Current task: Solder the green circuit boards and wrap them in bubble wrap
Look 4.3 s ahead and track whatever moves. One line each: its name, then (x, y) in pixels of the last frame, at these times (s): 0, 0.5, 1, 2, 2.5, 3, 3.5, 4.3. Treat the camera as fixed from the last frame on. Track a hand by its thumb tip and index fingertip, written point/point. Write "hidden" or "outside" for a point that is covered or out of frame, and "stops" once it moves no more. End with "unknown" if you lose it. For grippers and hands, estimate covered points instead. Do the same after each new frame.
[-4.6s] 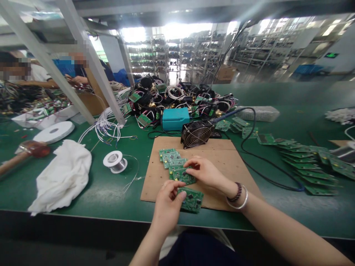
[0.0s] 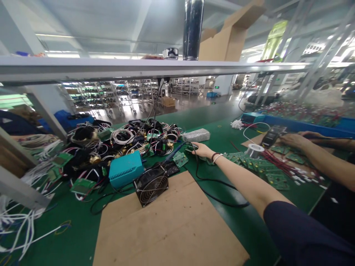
green circuit board with display: (191, 147) (217, 153) (173, 214) (160, 245) (160, 245) (140, 232) (196, 252) (209, 248)
green circuit board with display: hidden hidden hidden (183, 241) (183, 241) (197, 226) (220, 236) (226, 246)
green circuit board with display: hidden hidden hidden (184, 158) (194, 198) stops
green circuit board with display: hidden hidden hidden (181, 154) (183, 198) (185, 199) stops
green circuit board with display: hidden hidden hidden (181, 152) (182, 196) stops
right hand: (190, 148)/(190, 146) (213, 148)/(208, 149) (177, 233)/(161, 201) (180, 153)/(181, 150) (190, 199)/(186, 184) (199, 225)/(194, 219) (236, 236)/(218, 231) (226, 253)/(216, 243)

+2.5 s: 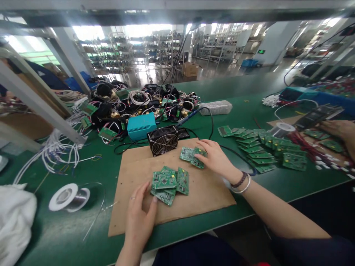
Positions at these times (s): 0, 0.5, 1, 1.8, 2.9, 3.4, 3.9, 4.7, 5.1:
green circuit board with display: (164, 179) (150, 167) (190, 190) (202, 190) (199, 188) stops
green circuit board with display: (183, 181) (195, 173) (211, 183) (210, 186) stops
green circuit board with display: (197, 157) (200, 157) (200, 157) (200, 157) (199, 157) (209, 169) (194, 191) (190, 183) (190, 183)
green circuit board with display: hidden (168, 173) (168, 173) (168, 173) (168, 173) (168, 173) (168, 173) (174, 160) (184, 169)
green circuit board with display: hidden (164, 183) (164, 183) (164, 183) (164, 183) (164, 183) (164, 183) (151, 181) (130, 187)
green circuit board with display: hidden hidden hidden hidden hidden hidden hidden (150, 186) (129, 184)
left hand: (153, 196)/(149, 183) (150, 175)/(153, 172) (189, 199)/(183, 181) (205, 207)/(200, 174) unknown
right hand: (194, 157)/(193, 145) (198, 173)/(194, 170) (228, 188)/(213, 181) (216, 195)/(209, 188) (204, 163)/(198, 148) (220, 171)/(218, 176) (203, 183)/(195, 194) (181, 162)/(172, 159) (191, 171)/(187, 175)

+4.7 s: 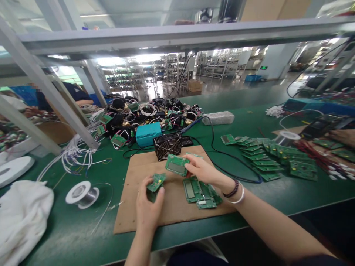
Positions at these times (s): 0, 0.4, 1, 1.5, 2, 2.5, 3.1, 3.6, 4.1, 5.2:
green circuit board with display: (177, 165) (187, 173) (189, 189) stops
green circuit board with display: (166, 193) (166, 193) (166, 193) (168, 190) (169, 188) (161, 186) (184, 191) stops
green circuit board with display: (156, 183) (137, 187) (149, 188) (165, 177) (193, 148) (192, 148) (182, 158) (173, 172) (169, 189) (176, 193)
green circuit board with display: (155, 188) (135, 184) (146, 186) (160, 177) (195, 157) (196, 158) (190, 154) (203, 140) (208, 140) (191, 170)
left hand: (159, 189)/(152, 181) (127, 186)/(134, 181) (137, 184)/(150, 180) (158, 180)/(166, 171) (167, 189)/(166, 173) (159, 197)/(157, 179) (171, 170)/(165, 161) (169, 175)/(165, 164) (170, 194)/(162, 190) (184, 203)/(170, 168)
right hand: (184, 166)/(176, 163) (193, 174)/(190, 179) (189, 181)/(189, 178) (167, 173)/(171, 172) (193, 146)/(192, 148) (192, 146)/(191, 148) (184, 157)/(183, 158) (202, 138)/(199, 144) (209, 138)/(207, 135) (184, 165)/(178, 164)

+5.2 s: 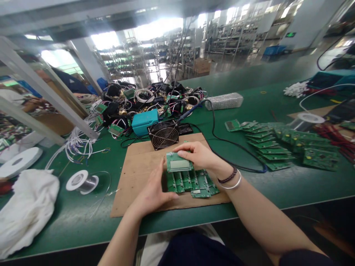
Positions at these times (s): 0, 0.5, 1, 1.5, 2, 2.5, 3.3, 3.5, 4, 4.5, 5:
green circuit board with display: (199, 185) (199, 185) (199, 185) (201, 181) stops
green circuit board with display: (179, 162) (154, 190) (163, 183) (158, 184) stops
green circuit board with display: (190, 149) (190, 149) (190, 149) (190, 149) (190, 149) (190, 149) (183, 154) (174, 150) (174, 151) (175, 153) (148, 187)
green circuit board with display: (191, 148) (191, 148) (191, 148) (191, 148) (191, 148) (191, 148) (182, 152) (174, 149) (173, 149) (174, 147) (183, 143)
left hand: (177, 191)/(164, 157) (155, 178)/(160, 183) (167, 176)/(171, 165) (190, 190)/(194, 160) (186, 190)/(194, 160) (198, 190)/(197, 158) (169, 152)/(172, 147) (173, 157)/(169, 142) (174, 159)/(163, 139) (177, 160)/(169, 150) (143, 183)/(140, 173)
right hand: (177, 154)/(172, 154) (187, 135)/(180, 138) (190, 148)/(189, 137) (206, 195)/(195, 164) (200, 198)/(190, 162) (204, 196)/(197, 157) (185, 155)/(180, 148) (176, 151)/(169, 137) (180, 151)/(174, 140) (178, 146)/(174, 148) (186, 139)/(184, 143)

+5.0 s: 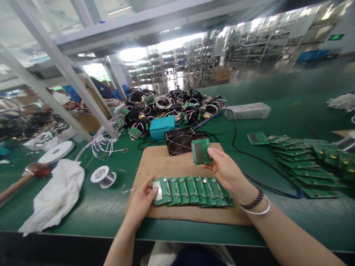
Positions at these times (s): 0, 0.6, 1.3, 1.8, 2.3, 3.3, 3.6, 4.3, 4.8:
green circuit board with display: (201, 151) (182, 180) (153, 194) stops
blue soldering iron: (211, 118) (211, 118) (211, 118) (211, 118) (211, 118) (211, 118) (211, 118) (220, 117) (205, 180)
strand of solder wire: (118, 196) (118, 196) hidden hidden hidden hidden (114, 196) (125, 211) (131, 211)
left hand: (157, 186)/(154, 176) (181, 192)/(174, 159) (136, 197)/(135, 180) (102, 224)/(110, 224) (137, 247)/(147, 243) unknown
right hand: (205, 148)/(201, 151) (186, 181)/(179, 176) (197, 161)/(196, 159) (194, 164)/(196, 161) (175, 205)/(167, 198) (178, 188)/(175, 192) (168, 180)/(167, 182) (218, 113)/(215, 121) (194, 178)/(196, 178)

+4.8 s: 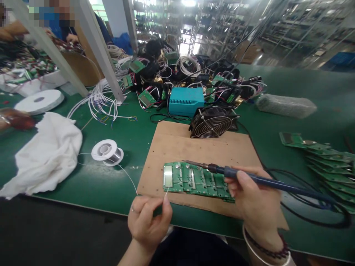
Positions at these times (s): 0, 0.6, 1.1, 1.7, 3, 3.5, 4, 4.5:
blue soldering iron: (244, 176) (238, 180) (239, 181) (238, 182) (239, 182) (239, 182) (244, 182) (240, 182)
strand of solder wire: (158, 201) (168, 200) (170, 199) (172, 197) (180, 190) stops
left hand: (162, 195)/(164, 202) (168, 195)/(170, 200) (171, 194)/(172, 197) (171, 192)/(173, 195) (176, 187)/(180, 195) (176, 186)/(179, 195) (178, 188)/(181, 197) (177, 188)/(180, 198)
right hand: (234, 172)/(235, 172) (228, 174)/(227, 173) (231, 175)/(228, 173) (228, 177)/(227, 175) (229, 179)/(226, 175) (229, 179)/(226, 175) (237, 178)/(233, 175) (229, 178)/(225, 176)

